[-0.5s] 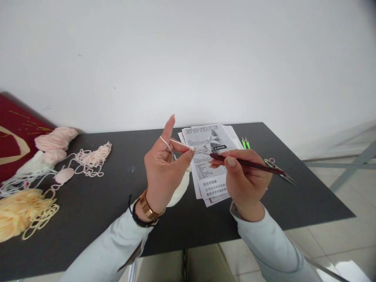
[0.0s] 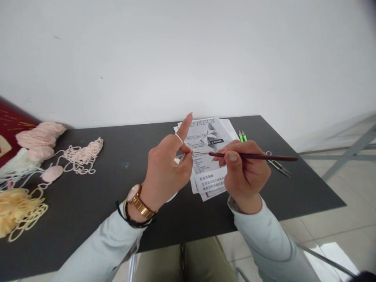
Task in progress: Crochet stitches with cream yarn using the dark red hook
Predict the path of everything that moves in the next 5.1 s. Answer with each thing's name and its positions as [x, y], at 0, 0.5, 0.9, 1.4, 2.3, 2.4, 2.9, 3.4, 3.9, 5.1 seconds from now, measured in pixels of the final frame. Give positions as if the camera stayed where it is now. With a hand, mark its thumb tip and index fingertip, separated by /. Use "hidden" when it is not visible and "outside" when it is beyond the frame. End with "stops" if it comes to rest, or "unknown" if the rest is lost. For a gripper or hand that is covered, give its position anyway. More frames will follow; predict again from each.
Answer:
dark red crochet hook: [247, 156] [243, 145] [249, 147] [232, 186] [230, 140] [230, 140] [227, 141] [251, 151] [250, 152] [238, 144]
cream yarn crochet piece: [191, 154] [195, 157] [197, 153] [191, 153] [195, 161] [194, 162] [195, 153] [189, 146] [190, 146] [194, 148]
left hand: [192, 152]/[196, 117] [194, 159]/[197, 122] [198, 156]/[193, 121] [193, 151]/[188, 123] [192, 161]/[203, 131] [194, 162]/[205, 140] [200, 154]/[198, 123] [192, 144]/[192, 136] [192, 145]/[192, 136] [199, 147]/[198, 138]
right hand: [228, 151]/[222, 155] [235, 136]/[230, 152] [239, 139]/[231, 152] [204, 175]/[205, 175] [224, 128]/[226, 144] [223, 127]/[228, 143] [228, 128]/[225, 143] [245, 146]/[239, 144] [243, 146]/[236, 145] [237, 137]/[229, 136]

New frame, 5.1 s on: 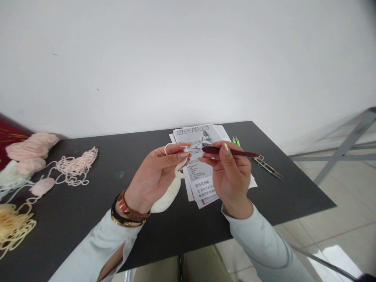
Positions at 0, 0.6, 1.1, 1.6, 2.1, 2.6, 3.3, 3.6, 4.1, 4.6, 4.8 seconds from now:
dark red crochet hook: [226, 151] [212, 149] [212, 150] [206, 151] [209, 149] [227, 149] [240, 161] [231, 181] [218, 170] [213, 178] [209, 186]
cream yarn crochet piece: [185, 157] [185, 157] [186, 154] [185, 159] [191, 163] [190, 166] [188, 165] [184, 162] [183, 159] [183, 156] [184, 155]
left hand: [190, 155]/[189, 147] [189, 156]/[174, 119] [191, 156]/[180, 123] [192, 160]/[179, 123] [195, 164]/[185, 126] [196, 167]/[187, 128] [195, 167]/[193, 136] [190, 163]/[188, 135] unknown
right hand: [224, 145]/[218, 144] [208, 147]/[207, 144] [209, 147]/[207, 143] [203, 149]/[200, 145] [209, 145]/[206, 147] [220, 146]/[218, 149] [219, 161]/[218, 161] [205, 173]/[203, 173] [203, 169]/[200, 165] [205, 179]/[197, 171] [201, 183]/[191, 176]

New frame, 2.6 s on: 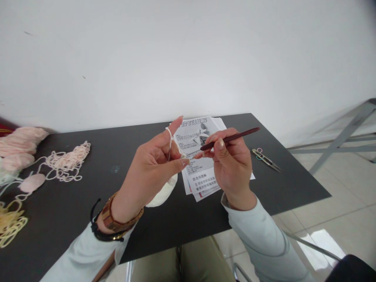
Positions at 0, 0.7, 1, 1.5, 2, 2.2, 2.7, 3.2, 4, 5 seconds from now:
dark red crochet hook: [226, 140] [240, 153] [230, 175] [217, 163] [211, 172] [207, 180] [215, 181] [208, 179] [239, 152] [216, 145]
cream yarn crochet piece: [186, 160] [184, 158] [180, 156] [179, 152] [178, 149] [179, 148] [179, 150] [178, 147] [181, 162] [187, 157]
left hand: [192, 160]/[182, 118] [192, 160]/[189, 127] [187, 156]/[184, 126] unknown
right hand: [218, 138]/[216, 141] [217, 154]/[216, 153] [203, 166]/[200, 166] [200, 162]/[197, 159] [202, 173]/[193, 165] [198, 177]/[186, 170] [203, 177]/[196, 174] [199, 174]/[187, 168] [224, 151]/[222, 150] [211, 140]/[209, 142]

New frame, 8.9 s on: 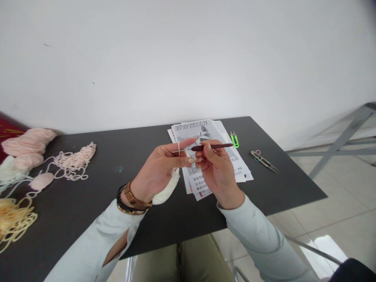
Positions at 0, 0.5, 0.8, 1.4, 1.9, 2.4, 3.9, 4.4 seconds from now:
left hand: [197, 159]/[197, 139] [196, 156]/[195, 145] [194, 154]/[193, 134] [194, 155]/[189, 131] [200, 155]/[194, 135] [199, 162]/[200, 138] [197, 154]/[194, 135] [196, 153]/[193, 133]

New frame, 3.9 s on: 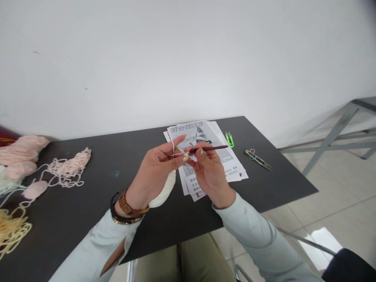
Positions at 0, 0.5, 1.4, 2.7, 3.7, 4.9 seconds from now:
dark red crochet hook: [203, 150] [202, 151] [204, 155] [203, 155] [201, 152] [215, 147]
left hand: [191, 157]/[188, 138] [189, 156]/[187, 136] [190, 162]/[184, 164] [189, 161]/[188, 136] [189, 161]/[184, 132] [188, 164]/[184, 134]
right hand: [198, 148]/[198, 148] [195, 150]/[196, 148] [193, 155]/[194, 154] [194, 155]/[195, 153] [196, 150]/[196, 150] [208, 146]/[205, 149]

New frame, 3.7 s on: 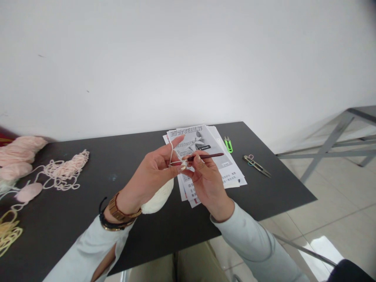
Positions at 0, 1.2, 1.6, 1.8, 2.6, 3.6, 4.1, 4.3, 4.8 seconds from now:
dark red crochet hook: [200, 157] [214, 153] [222, 157] [224, 161] [224, 175] [203, 188] [217, 186] [222, 180] [228, 164]
left hand: [188, 166]/[183, 137] [187, 169]/[184, 139] [186, 169]/[184, 141] [186, 168]/[181, 139] [184, 166]/[184, 144] [188, 165]/[172, 132] [187, 163]/[169, 129] [187, 163]/[171, 130] [188, 168]/[184, 139]
right hand: [195, 156]/[195, 155] [207, 152]/[205, 155] [209, 157]/[206, 159] [208, 160]/[206, 162] [199, 171]/[197, 169] [193, 182]/[184, 174] [198, 179]/[190, 171] [202, 176]/[195, 169] [220, 163]/[209, 163]

